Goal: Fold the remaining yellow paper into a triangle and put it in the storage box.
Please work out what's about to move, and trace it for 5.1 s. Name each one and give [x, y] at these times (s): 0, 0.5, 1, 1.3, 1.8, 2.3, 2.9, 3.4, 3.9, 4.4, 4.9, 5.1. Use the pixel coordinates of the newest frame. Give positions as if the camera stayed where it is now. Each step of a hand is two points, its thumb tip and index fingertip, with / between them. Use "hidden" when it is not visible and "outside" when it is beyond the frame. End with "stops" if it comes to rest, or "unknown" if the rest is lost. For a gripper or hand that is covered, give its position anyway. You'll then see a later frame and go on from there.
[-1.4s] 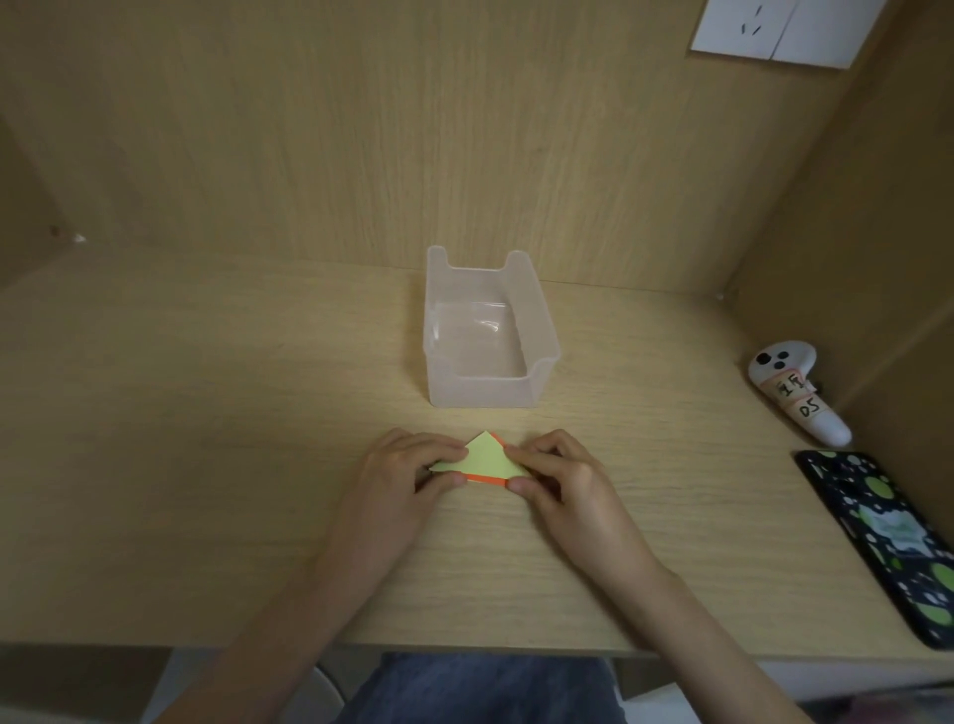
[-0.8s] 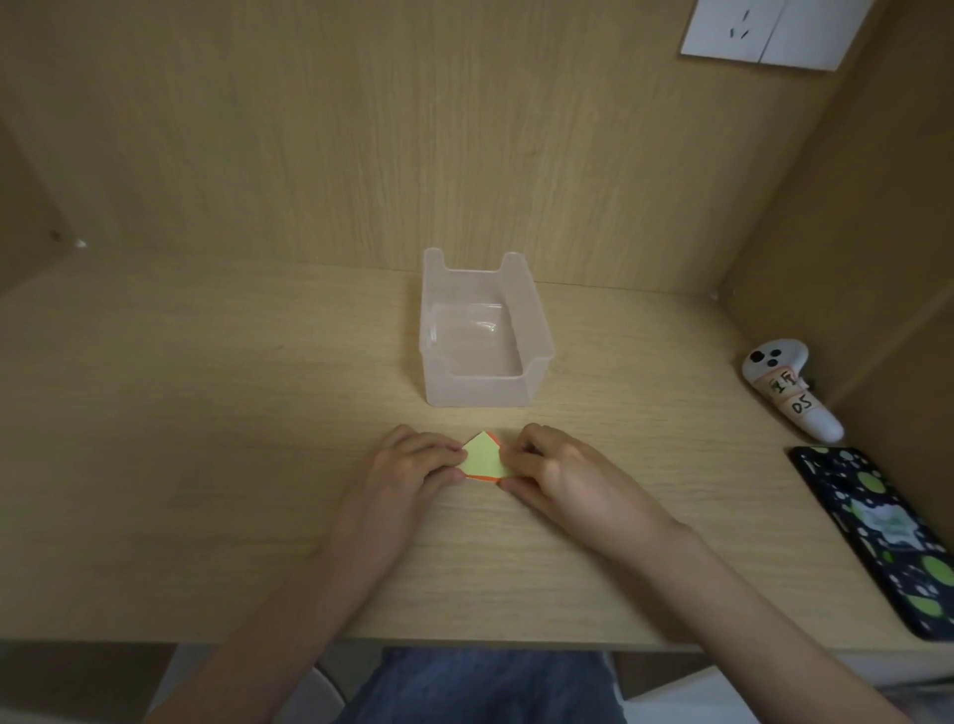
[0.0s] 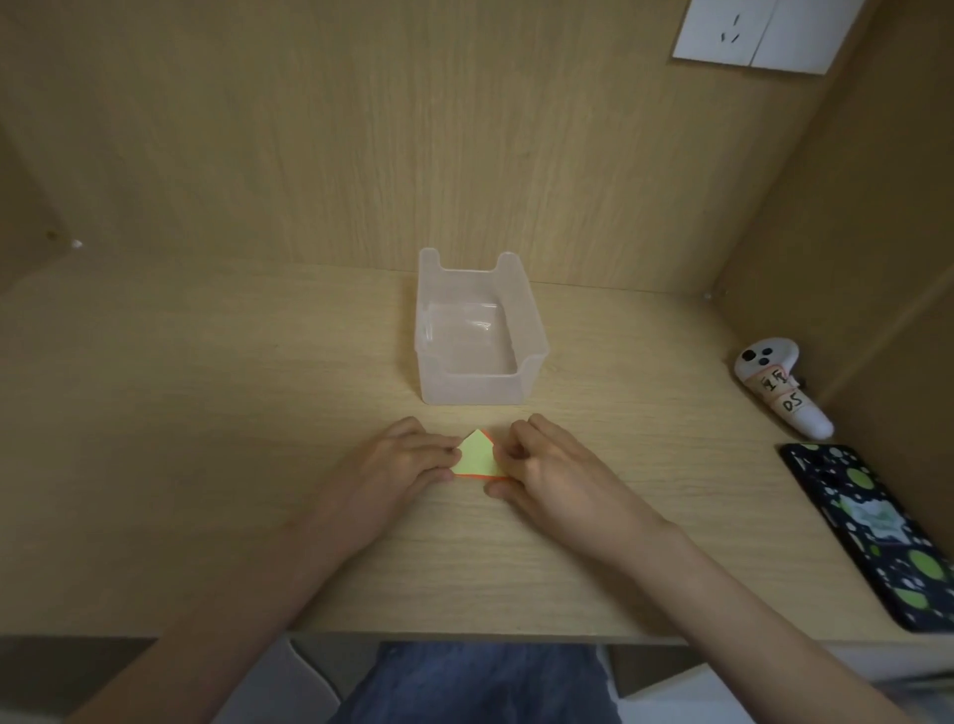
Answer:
yellow-green paper triangle: [475, 455] [478, 458] [474, 459] [476, 460] [481, 468] [492, 422] [518, 436] [538, 447] [565, 444] [472, 455] [476, 443] [482, 441]
stack of purple, yellow and orange paper triangles: [477, 475] [480, 476] [476, 475] [476, 479] [491, 490] [479, 422] [480, 458] [479, 455] [487, 456] [443, 461] [479, 467] [480, 461]
left hand: [458, 470]/[461, 459] [462, 468]/[465, 447] [466, 473]/[474, 441] [470, 461]/[462, 453] [456, 472]/[476, 441] [466, 428]/[480, 415] [457, 431]/[476, 420] [466, 451]/[464, 410] [468, 449]/[471, 449] [478, 482]/[474, 425] [471, 463]/[471, 418] [468, 474]/[469, 426]
right hand: [490, 480]/[513, 474] [492, 450]/[479, 434] [490, 460]/[483, 451] [494, 472]/[479, 436] [497, 466]/[492, 449] [505, 429]/[503, 417] [503, 447]/[490, 430] [539, 423]/[526, 407] [574, 432]/[582, 422] [482, 450]/[491, 440] [480, 449]/[483, 433] [484, 474]/[481, 430]

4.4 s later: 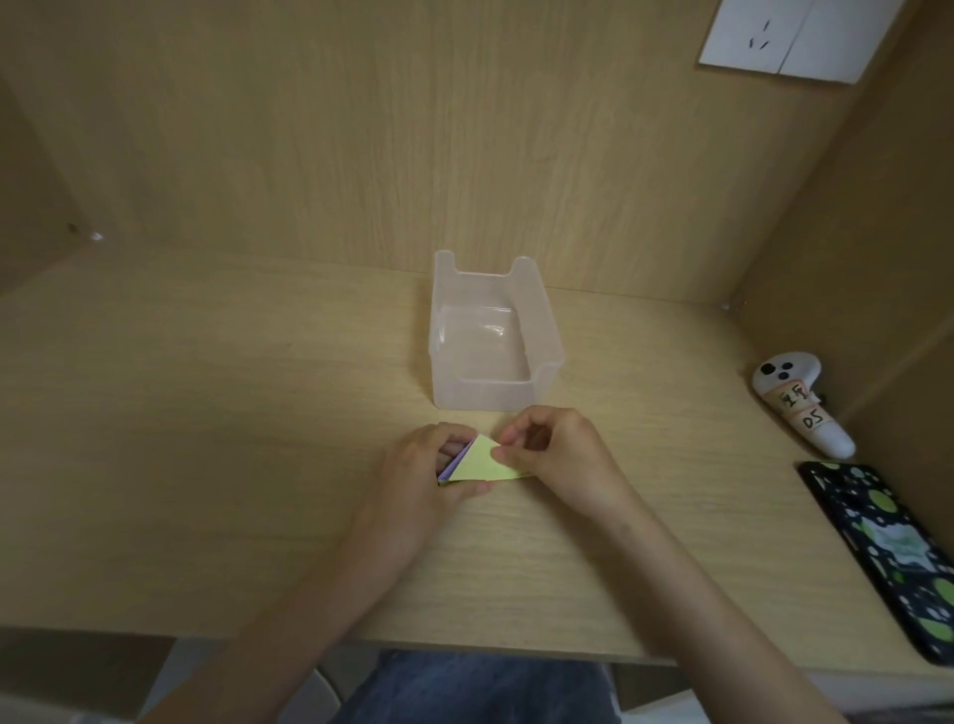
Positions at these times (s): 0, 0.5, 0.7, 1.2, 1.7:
yellow-green paper triangle: [483, 461] [487, 449] [494, 447] [494, 446] [496, 439]
stack of purple, yellow and orange paper triangles: [453, 466] [490, 473] [491, 468] stops
left hand: [488, 488]/[486, 430] [481, 469]/[482, 423] [478, 480]/[480, 432] [483, 479]/[476, 418] [473, 471]/[474, 415]
right hand: [493, 456]/[502, 446] [491, 455]/[495, 439] [495, 480]/[493, 436] [500, 482]/[524, 418] [508, 473]/[508, 433]

